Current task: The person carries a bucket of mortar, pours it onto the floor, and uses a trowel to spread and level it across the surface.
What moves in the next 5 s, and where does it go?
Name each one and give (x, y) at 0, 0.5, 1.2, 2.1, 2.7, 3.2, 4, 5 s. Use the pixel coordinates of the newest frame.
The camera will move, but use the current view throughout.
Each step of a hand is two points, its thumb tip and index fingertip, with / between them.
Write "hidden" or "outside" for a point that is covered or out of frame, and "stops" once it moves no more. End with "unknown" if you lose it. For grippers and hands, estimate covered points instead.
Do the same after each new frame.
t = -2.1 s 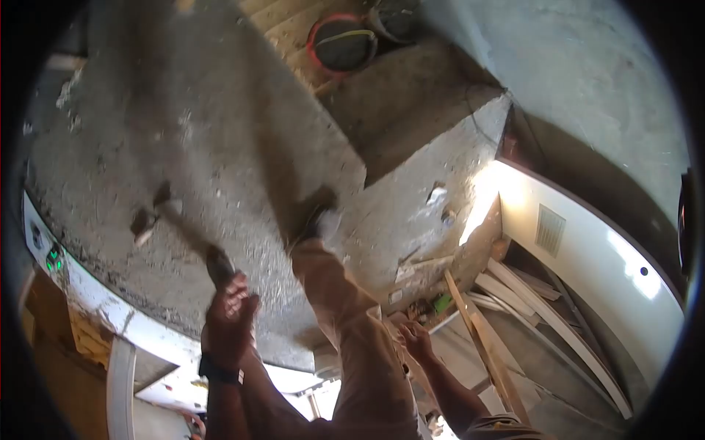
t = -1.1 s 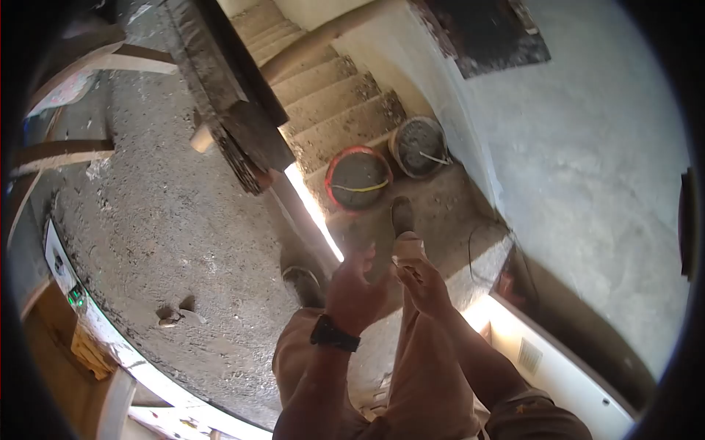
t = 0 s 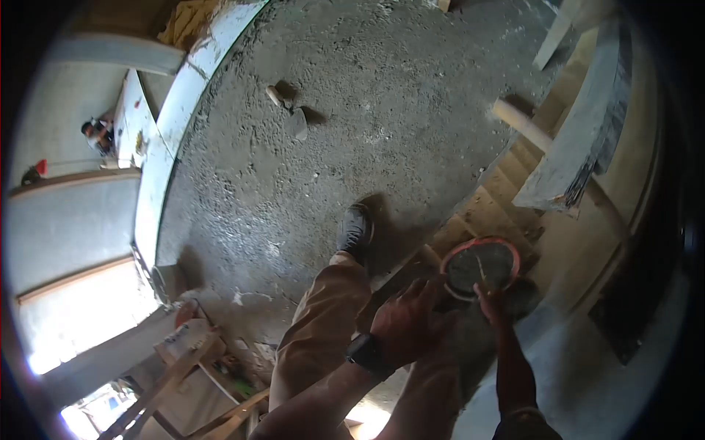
red bucket with yellow handle: (480, 268) (474, 258) (389, 169) (389, 169) (389, 169) (389, 169) (391, 170) (374, 156)
grey mortar bucket with wire handle: (520, 297) (520, 297) (520, 297) (508, 299) (378, 334) (269, 240) (279, 234) (182, 194)
left hand: (455, 315)/(442, 279) (414, 252)/(412, 227) (339, 185)/(397, 199) (317, 214)/(341, 205) (297, 289)/(290, 273) (231, 254)/(244, 241) (252, 234)/(266, 234) (147, 205)/(173, 217)
right hand: (479, 282)/(485, 287) (434, 295)/(458, 296) (450, 288)/(463, 270) (509, 311)/(509, 320) (358, 393)/(372, 396) (258, 285)/(259, 282) (364, 195)/(394, 189) (339, 146)/(371, 172)

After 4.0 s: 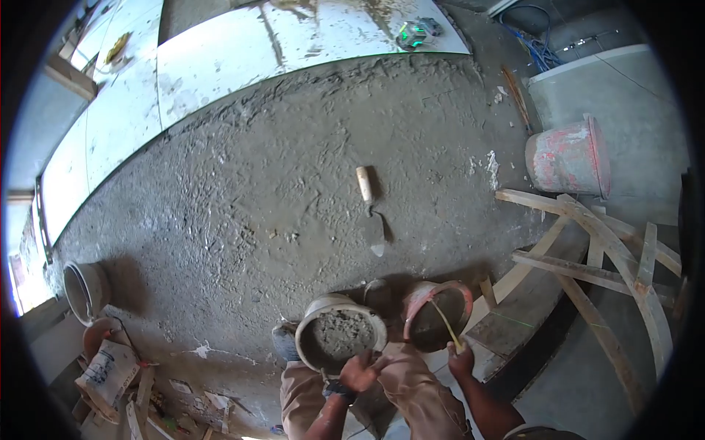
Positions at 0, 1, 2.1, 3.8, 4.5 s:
red bucket with yellow handle: (437, 315) (442, 310) (510, 129) hidden hidden
grey mortar bucket with wire handle: (340, 335) (334, 321) (218, 71) outside outside
left hand: (388, 364)/(380, 357) (357, 367)/(322, 353) (158, 34)/(173, 58) outside outside
right hand: (449, 345)/(458, 342) (462, 324)/(462, 338) (579, 120)/(563, 140) outside outside

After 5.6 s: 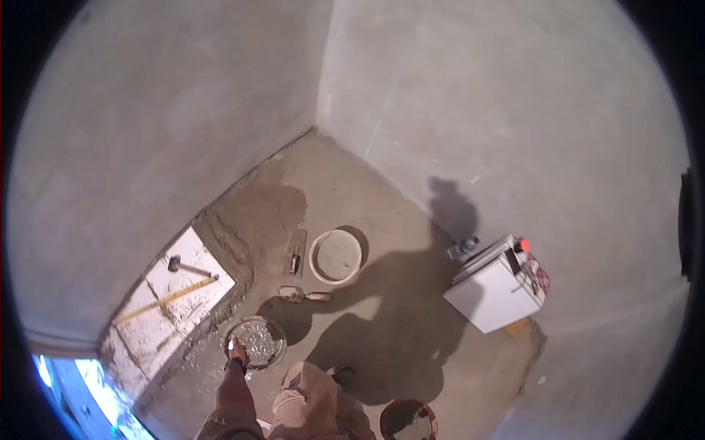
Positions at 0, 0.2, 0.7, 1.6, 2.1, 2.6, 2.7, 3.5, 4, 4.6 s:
red bucket with yellow handle: (409, 421) (424, 380) (387, 245) (373, 169) (298, 167) (278, 214) (277, 228) (272, 213) (268, 208) (267, 235)
left hand: (229, 333)/(243, 342) (241, 343)/(252, 351) (262, 339)/(254, 350) (376, 280)/(374, 298) (309, 215)/(318, 212) (281, 235)/(283, 230) (283, 244)/(284, 239) (275, 228)/(277, 230) (268, 217)/(270, 226) (256, 250)/(259, 252)
right hand: (434, 421)/(429, 418) (451, 386)/(447, 385) (425, 236)/(427, 246) (374, 152)/(378, 154) (331, 137)/(331, 138) (270, 166)/(270, 168) (265, 189)/(266, 189) (252, 190)/(253, 189) (256, 180)/(258, 180) (263, 200)/(269, 201)

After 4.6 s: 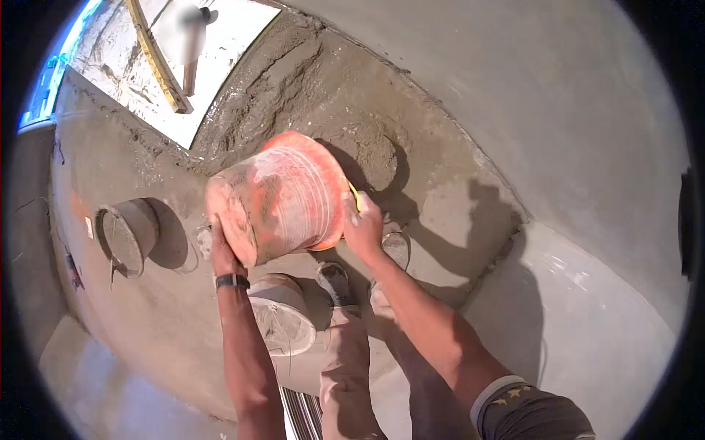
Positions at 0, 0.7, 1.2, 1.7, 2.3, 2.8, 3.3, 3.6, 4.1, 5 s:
red bucket with yellow handle: (280, 200) (336, 259) (438, 348) (240, 402) (138, 341) (152, 333) stops
grey mortar bucket with wire handle: (127, 235) (127, 235) (127, 235) (127, 235) (127, 235) (123, 246) (164, 404) (190, 414) (269, 226) (319, 204)
left hand: (211, 218)/(227, 207) (251, 288)/(271, 276) (299, 364)/(310, 343) outside (129, 369)/(135, 369) (165, 379)/(178, 380) (159, 349)/(174, 345) (160, 342)/(178, 346) (197, 219)/(233, 206) (258, 200)/(257, 200)
right hand: (345, 193)/(350, 202) (400, 317)/(403, 305) (385, 422)/(400, 392) outside (112, 300)/(139, 292) (90, 269)/(108, 267) unknown

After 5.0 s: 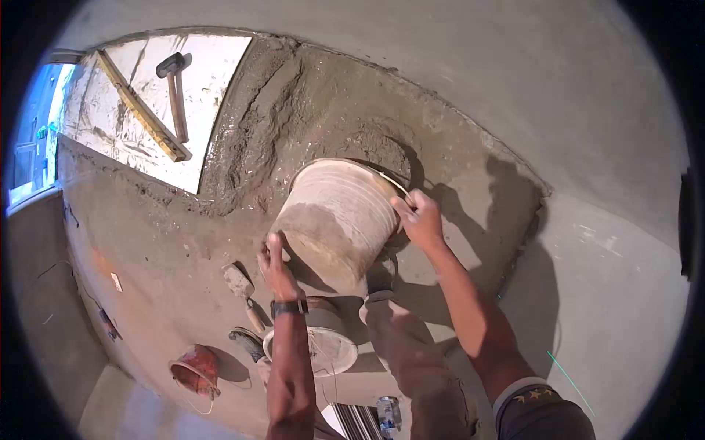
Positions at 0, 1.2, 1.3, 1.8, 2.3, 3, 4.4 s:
grey mortar bucket with wire handle: (336, 223) (403, 239) (408, 238) (466, 239) (484, 229) (522, 273) outside
left hand: (271, 236)/(272, 233) (397, 265)/(346, 230) (408, 262)/(363, 231) (485, 245)/(461, 208) (522, 215)/(510, 196) (538, 254)/(522, 226) (242, 419)/(247, 409)
right hand: (392, 199)/(411, 209) (463, 225)/(466, 233) (467, 223)/(467, 229) (510, 241)/(509, 245) (474, 273)/(469, 274) (523, 325)/(514, 320) outside/(149, 436)

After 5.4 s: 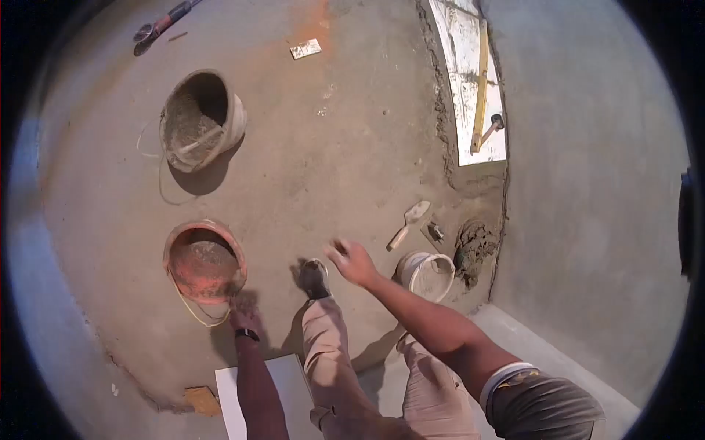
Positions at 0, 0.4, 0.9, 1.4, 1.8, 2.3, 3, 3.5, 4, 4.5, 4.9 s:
red bucket with yellow handle: (205, 262) (206, 254) (223, 277) (221, 258) (197, 166) (188, 150) outside outside outside hidden hidden
grey mortar bucket with wire handle: (202, 121) (202, 121) (202, 121) (255, 33) (258, 31) (310, 37) (551, 57) (549, 28) outside outside outside
left hand: (228, 296)/(239, 295) (227, 291)/(233, 287) (231, 315)/(238, 310) (246, 326)/(251, 324) (202, 239)/(205, 231) (170, 173)/(177, 171) outside outside outside unknown
right hand: (326, 252)/(335, 247) (389, 311)/(396, 309) (327, 86)/(334, 96) (282, 43)/(273, 63) (253, 58)/(277, 39) (322, 72)/(332, 82) (551, 93)/(554, 106) (557, 58)/(552, 58) (543, 6)/(539, 9) (561, 11)/(559, 14) outside

